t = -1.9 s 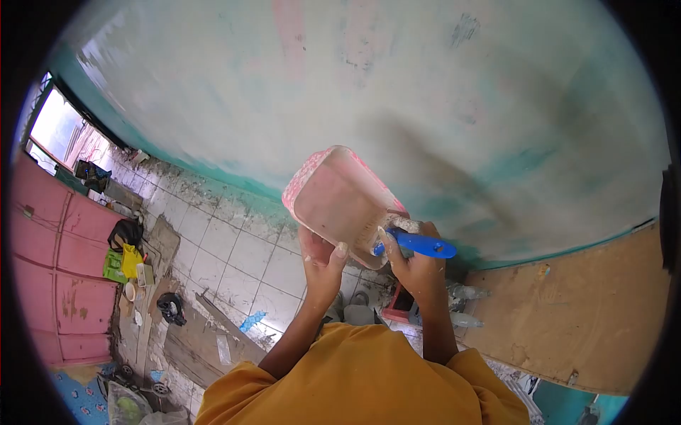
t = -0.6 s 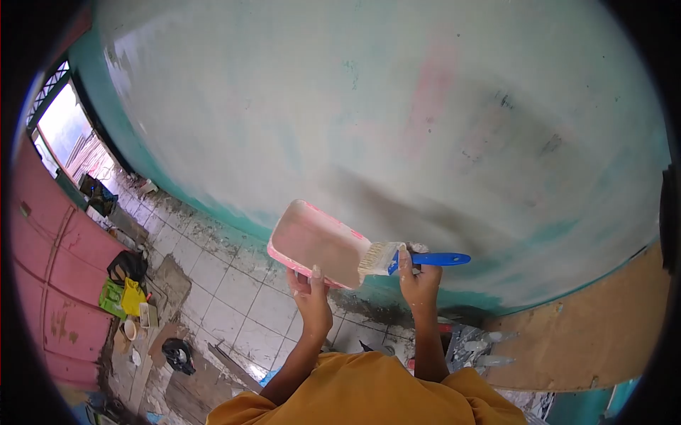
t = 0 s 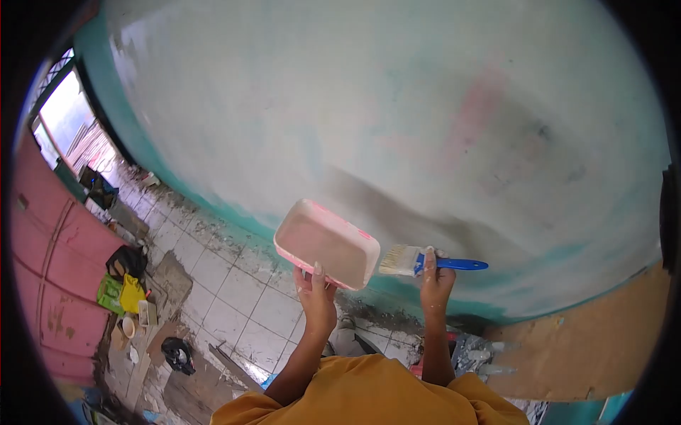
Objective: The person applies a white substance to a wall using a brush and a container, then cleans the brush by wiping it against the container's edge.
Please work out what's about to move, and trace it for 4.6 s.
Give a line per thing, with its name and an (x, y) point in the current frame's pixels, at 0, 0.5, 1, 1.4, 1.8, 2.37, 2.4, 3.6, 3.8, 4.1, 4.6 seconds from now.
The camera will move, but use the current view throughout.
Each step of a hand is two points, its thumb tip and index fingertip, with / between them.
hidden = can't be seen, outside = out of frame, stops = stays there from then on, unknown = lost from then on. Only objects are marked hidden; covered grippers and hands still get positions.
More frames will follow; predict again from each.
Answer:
pink plastic container: (327, 244) (304, 215) (235, 176) (208, 171) (205, 175) (204, 183) (204, 183) (173, 169) stops
blue-handled paintbrush: (426, 262) (400, 195) (267, 13) (246, 102) outside (258, 37) (257, 21) (240, 145) (244, 104) (224, 70) (205, 68)
left hand: (318, 266)/(305, 254) (297, 232)/(287, 226) (223, 189)/(225, 188) (194, 183)/(200, 181) (190, 187)/(197, 186) (191, 194)/(195, 193) (190, 195)/(194, 193) (157, 177)/(169, 176) stops
right hand: (429, 253)/(424, 256) (398, 185)/(404, 178) (262, 10)/outside (251, 102)/(243, 93) outside (263, 42)/(264, 38) (263, 24)/(264, 19) (246, 148)/(241, 136) (247, 110)/(244, 96) (228, 70)/(224, 60) (204, 68)/(205, 60)

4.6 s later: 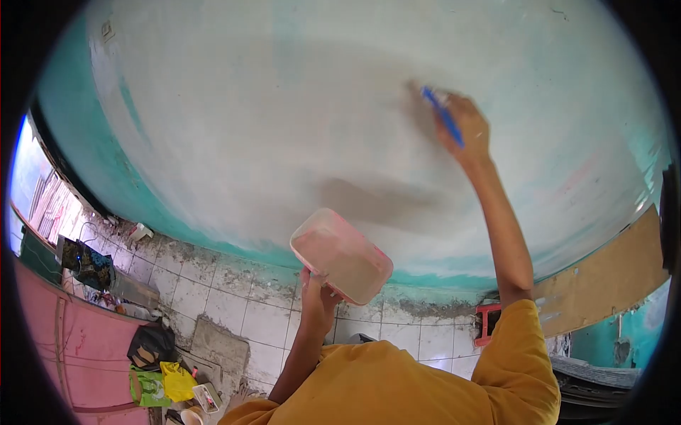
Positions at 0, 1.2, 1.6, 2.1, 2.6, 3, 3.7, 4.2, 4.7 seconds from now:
pink plastic container: (340, 256) (311, 249) (320, 242) (352, 278) (342, 279) (267, 229) (205, 197) (194, 197) (198, 201)
blue-handled paintbrush: (438, 108) (358, 201) (428, 240) (420, 289) (414, 292) (363, 248) (330, 201) (351, 107) (332, 129)
left hand: (324, 273)/(321, 260) (301, 270)/(286, 258) (322, 268)/(293, 248) (372, 314)/(342, 291) (357, 310)/(320, 292) (277, 255)/(244, 239) (195, 216)/(185, 198) (183, 214)/(177, 198) (187, 218)/(180, 203)
right hand: (438, 109)/(438, 96) (364, 206)/(356, 195) (424, 235)/(423, 219) (408, 284)/(410, 273) (401, 285)/(403, 278) (356, 234)/(356, 229) (338, 193)/(346, 193) (355, 96)/(361, 91) (333, 114)/(336, 119)

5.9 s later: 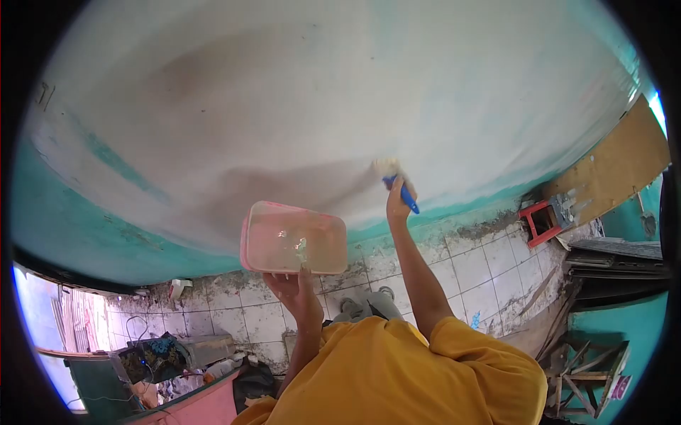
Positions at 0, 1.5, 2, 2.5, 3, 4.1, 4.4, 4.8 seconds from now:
pink plastic container: (295, 239) (310, 251) (355, 279) (374, 253) (454, 225) (570, 198) (566, 174) (566, 162)
blue-handled paintbrush: (396, 183) (423, 238) (434, 289) (467, 274) (507, 251) (599, 227) (598, 201) (594, 186)
left hand: (303, 268)/(267, 256) (315, 281)/(278, 267) (377, 314)/(321, 299) (380, 287)/(350, 268) (463, 263)/(458, 245) (572, 215)/(561, 195) (567, 187)/(556, 170) (569, 173)/(557, 159)
right hand: (400, 176)/(395, 172) (430, 229)/(423, 223) (424, 277)/(417, 282) (473, 264)/(469, 267) (505, 239)/(499, 237) (600, 219)/(595, 220) (600, 194)/(595, 194) (599, 185)/(594, 181)

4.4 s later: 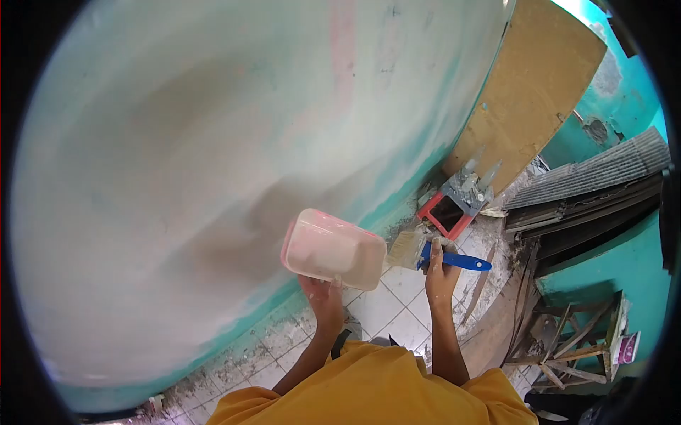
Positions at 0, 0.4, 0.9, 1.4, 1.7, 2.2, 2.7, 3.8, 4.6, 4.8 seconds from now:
pink plastic container: (334, 250) (338, 220) (407, 176) (424, 157) (422, 145) (416, 137) (445, 130) (474, 162) (487, 179) (490, 179)
blue-handled paintbrush: (436, 256) (446, 203) (482, 127) (463, 80) (464, 88) (459, 99) (497, 25) outside (468, 56) (462, 103)
left hand: (336, 277)/(306, 258) (341, 244)/(313, 230) (417, 192)/(388, 187) (438, 168)/(405, 169) (433, 155)/(405, 155) (426, 146)/(399, 144) (459, 141)/(432, 141) (492, 174)/(464, 182) (503, 187)/(482, 197) (507, 185)/(487, 196)
right hand: (437, 241)/(430, 242) (456, 196)/(446, 192) (490, 125)/(482, 122) (473, 84)/(466, 81) (471, 85)/(465, 85) (468, 99)/(460, 97) (499, 25)/(497, 23) outside (470, 55)/(468, 48) (463, 102)/(458, 96)

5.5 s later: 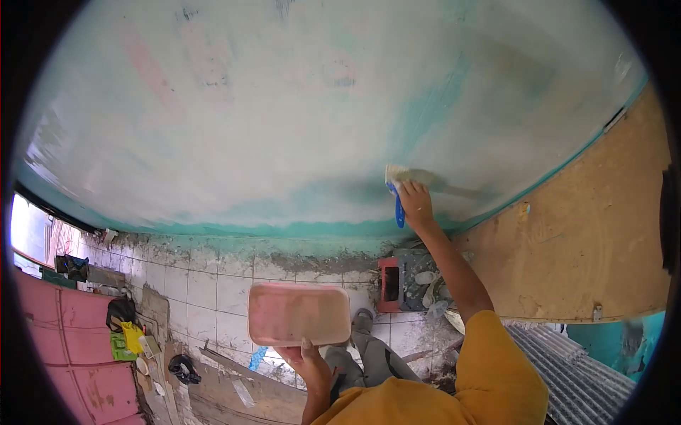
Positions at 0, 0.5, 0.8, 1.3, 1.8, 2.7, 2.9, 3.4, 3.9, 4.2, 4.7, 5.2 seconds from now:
pink plastic container: (299, 314) (290, 326) (287, 330) (290, 339) (291, 340) (271, 333) (264, 333) (287, 328) (300, 327) (293, 330) (286, 338) (284, 338)
blue-handled paintbrush: (396, 192) (415, 149) (379, 215) (389, 188) (379, 209) (419, 128) (484, 23) (407, 185) (410, 162) (382, 218) (389, 193) (368, 234)
left hand: (304, 336)/(275, 325) (292, 344)/(273, 332) (289, 344)/(274, 334) (292, 352)/(281, 343) (290, 351)/(279, 345) (273, 349)/(255, 338) (265, 354)/(249, 340) (291, 348)/(271, 335) (304, 344)/(286, 334) (297, 344)/(282, 335) (287, 351)/(278, 343) (283, 352)/(280, 343)
right hand: (400, 190)/(400, 180) (412, 141)/(413, 127) (382, 214)/(379, 205) (387, 183)/(388, 173) (379, 213)/(375, 204) (410, 133)/(403, 122) (466, 23)/(462, 6) (412, 189)/(405, 176) (410, 155)/(408, 145) (389, 218)/(383, 209) (388, 187)/(390, 178) (367, 235)/(368, 228)

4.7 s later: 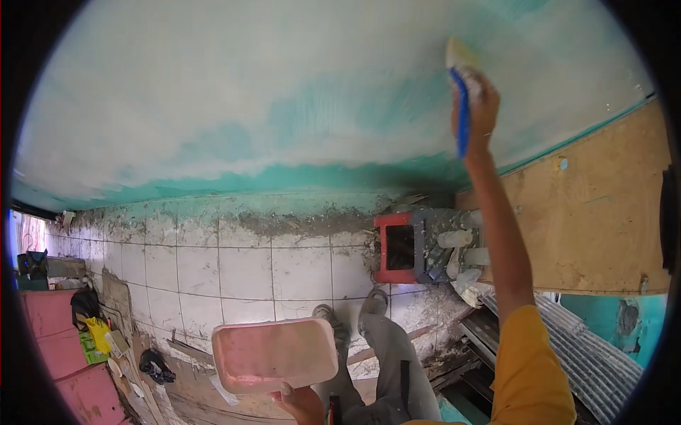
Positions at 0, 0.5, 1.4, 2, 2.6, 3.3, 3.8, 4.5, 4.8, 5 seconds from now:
pink plastic container: (276, 355) (269, 346) (419, 256) (426, 264) (425, 264) (425, 265) (433, 259) (436, 248) stops
blue-handled paintbrush: (461, 93) (379, 179) (471, 290) (481, 278) (451, 282) (431, 283) (437, 279) (435, 272) stops
small white plastic jar: (455, 239) (455, 239) (455, 239) (455, 239) (455, 239) (455, 239) (460, 226) (459, 219) stops
left hand: (282, 383)/(262, 362) (272, 373)/(263, 352) (410, 263)/(393, 250) (421, 269)/(403, 261) (420, 270)/(404, 263) (416, 272)/(401, 262) (424, 264)/(408, 253) (425, 250)/(414, 243) (425, 250)/(417, 242) (429, 250)/(420, 241)
right hand: (459, 83)/(464, 70) (377, 180)/(379, 170) (471, 287)/(463, 283) (483, 275)/(477, 275) (458, 289)/(455, 286) (471, 267)/(474, 261) (461, 229)/(472, 221) (467, 231)/(478, 226) (462, 275)/(465, 265) (452, 279)/(457, 265)

